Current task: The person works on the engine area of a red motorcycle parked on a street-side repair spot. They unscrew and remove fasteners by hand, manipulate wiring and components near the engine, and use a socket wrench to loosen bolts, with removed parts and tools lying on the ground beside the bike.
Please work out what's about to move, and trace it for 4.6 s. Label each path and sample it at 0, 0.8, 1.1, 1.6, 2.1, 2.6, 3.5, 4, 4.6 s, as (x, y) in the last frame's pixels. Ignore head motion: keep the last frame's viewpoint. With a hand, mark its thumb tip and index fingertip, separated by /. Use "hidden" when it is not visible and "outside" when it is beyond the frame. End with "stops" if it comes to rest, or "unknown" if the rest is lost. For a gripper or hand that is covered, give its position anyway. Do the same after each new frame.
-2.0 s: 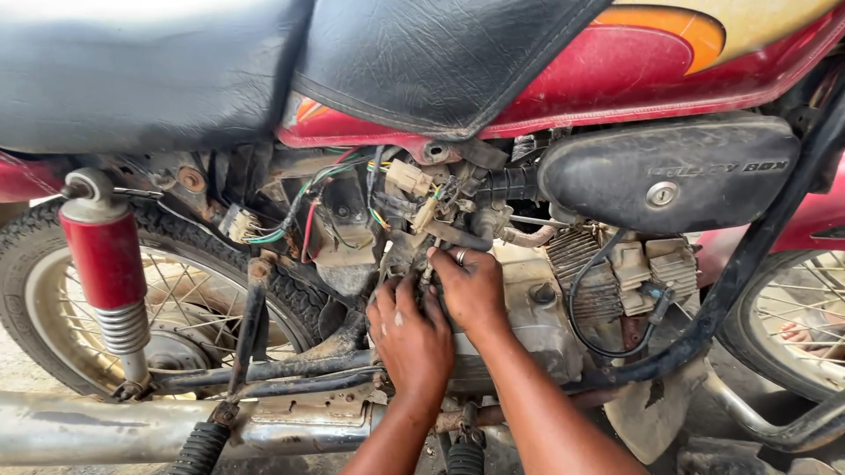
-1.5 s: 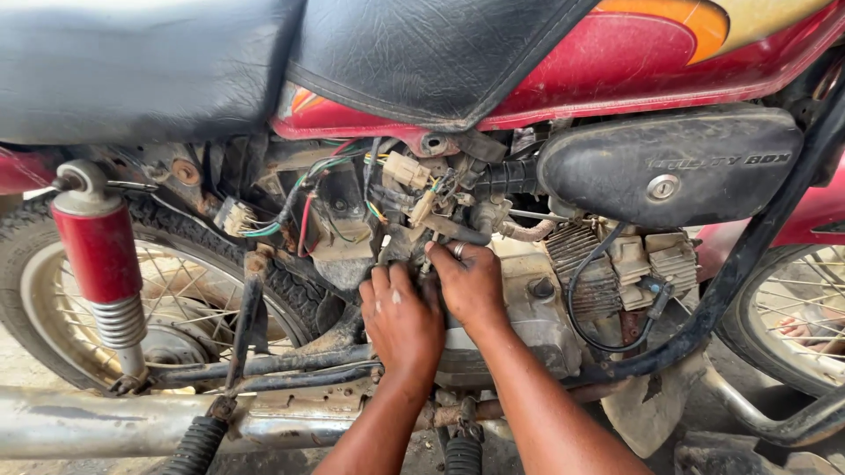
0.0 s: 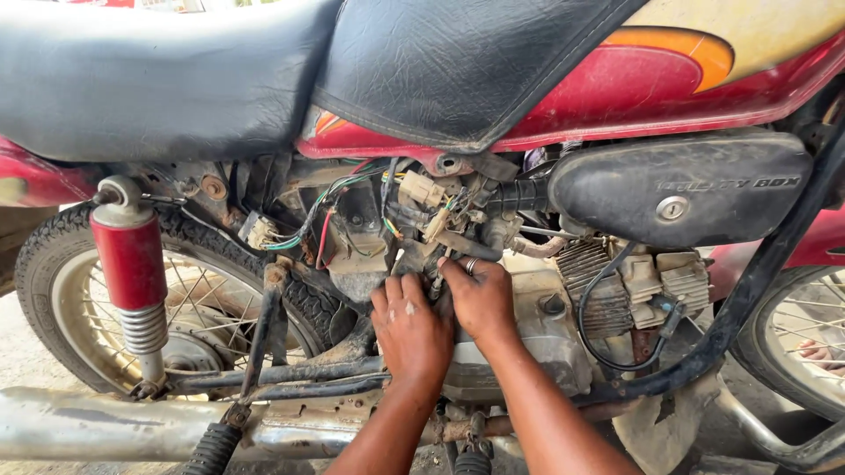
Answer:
left hand: (442, 296)/(420, 288) (440, 290)/(421, 283) (438, 286)/(421, 284) (435, 295)/(419, 287) (399, 326)/(390, 328) (409, 330)/(404, 325) (410, 333)/(404, 333) (410, 335)/(404, 332) (412, 330)/(409, 327)
right hand: (443, 260)/(445, 273) (440, 259)/(441, 270) (441, 260)/(441, 273) (438, 259)/(440, 269) (429, 266)/(442, 281) (416, 326)/(398, 306) (418, 327)/(411, 311) (423, 331)/(424, 325) (422, 324)/(428, 316)

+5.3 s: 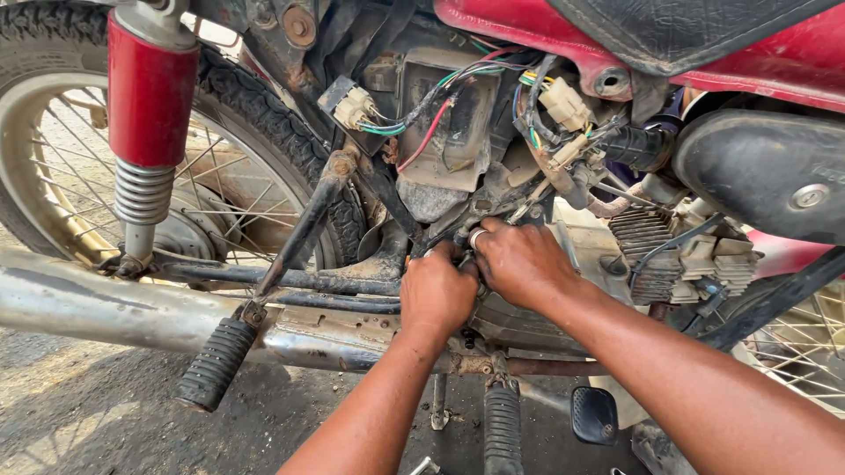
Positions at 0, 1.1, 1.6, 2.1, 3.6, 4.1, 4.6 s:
small dark rag: hidden hidden hidden outside (571, 256) (622, 295) (606, 257)
left hand: (470, 264)/(460, 253) outside unknown
right hand: (480, 257)/(488, 252) outside unknown

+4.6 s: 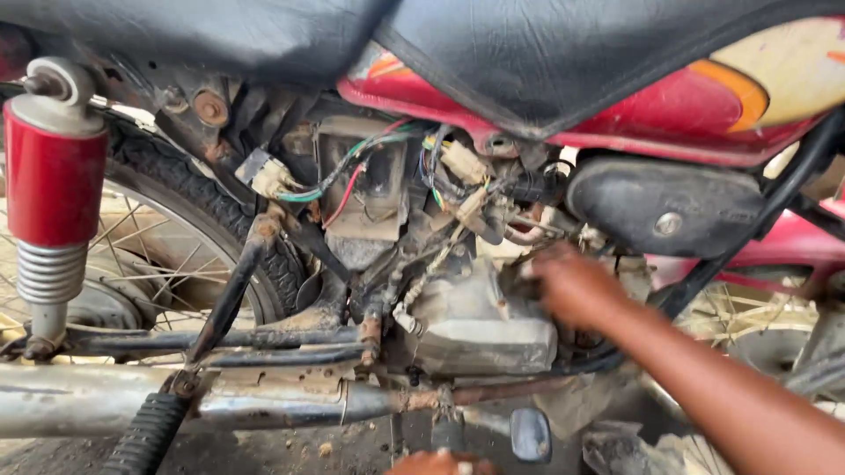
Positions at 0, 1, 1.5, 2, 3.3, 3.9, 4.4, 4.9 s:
small dark rag: (522, 281) (546, 311) (563, 321) (504, 274) (411, 318) (423, 305) (421, 306) hidden
right hand: (549, 291)/(529, 280) (564, 311)/(561, 293) (574, 325)/(558, 307) (497, 282)/(499, 275) (424, 327)/(429, 282) (432, 346)/(423, 321) (444, 338)/(440, 322) (429, 339)/(434, 333)

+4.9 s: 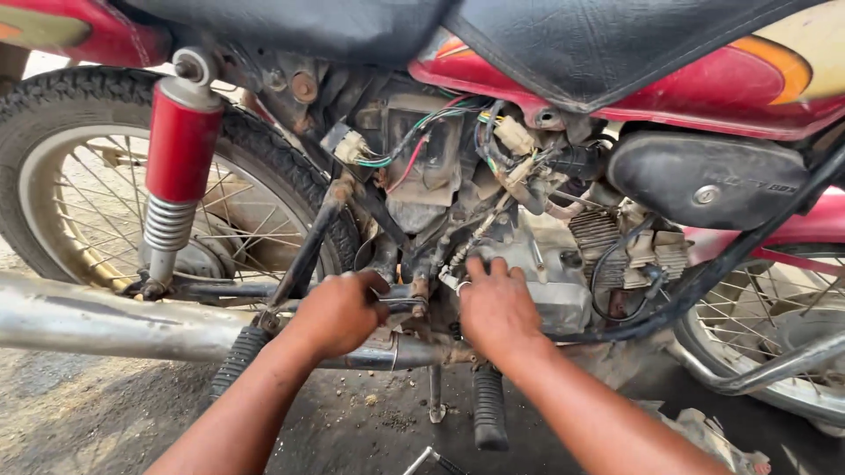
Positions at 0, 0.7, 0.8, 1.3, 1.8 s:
left hand: (389, 319)/(389, 302) (431, 319)/(424, 300) (440, 329)/(433, 311) (483, 397)/(473, 358) (487, 396)/(473, 366)
right hand: (474, 304)/(479, 299) (493, 428)/(482, 407) (535, 459)/(521, 434) outside (676, 473)/(672, 469)

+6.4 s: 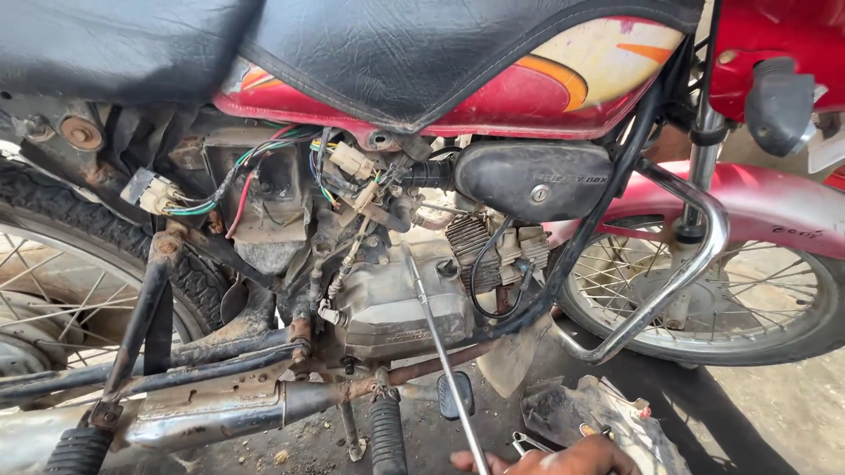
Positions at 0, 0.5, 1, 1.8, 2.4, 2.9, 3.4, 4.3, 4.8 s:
T-handle socket wrench: hidden hidden (473, 382) (484, 393) (476, 372) (480, 379) (498, 405) (512, 345) (513, 348)
left hand: (625, 464)/(617, 465) (563, 458)/(554, 473) (536, 465)/outside (480, 324)/(481, 330) (478, 314)/(479, 327) (472, 317)/(475, 316) (479, 334)/(481, 326) (663, 366)/(611, 339) (656, 422)/(633, 441)

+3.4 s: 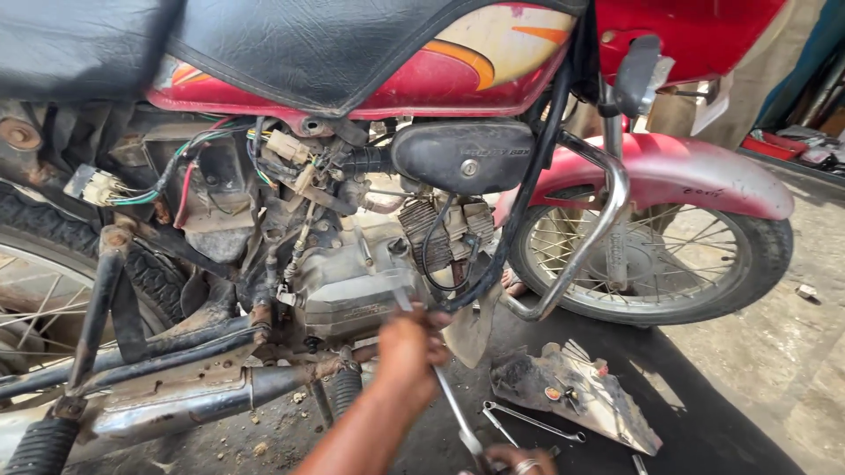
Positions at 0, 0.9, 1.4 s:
T-handle socket wrench: (437, 369) (455, 317) (438, 311)
left hand: (417, 307)/(419, 300) (559, 310)/(523, 295) (556, 359)/(543, 381)

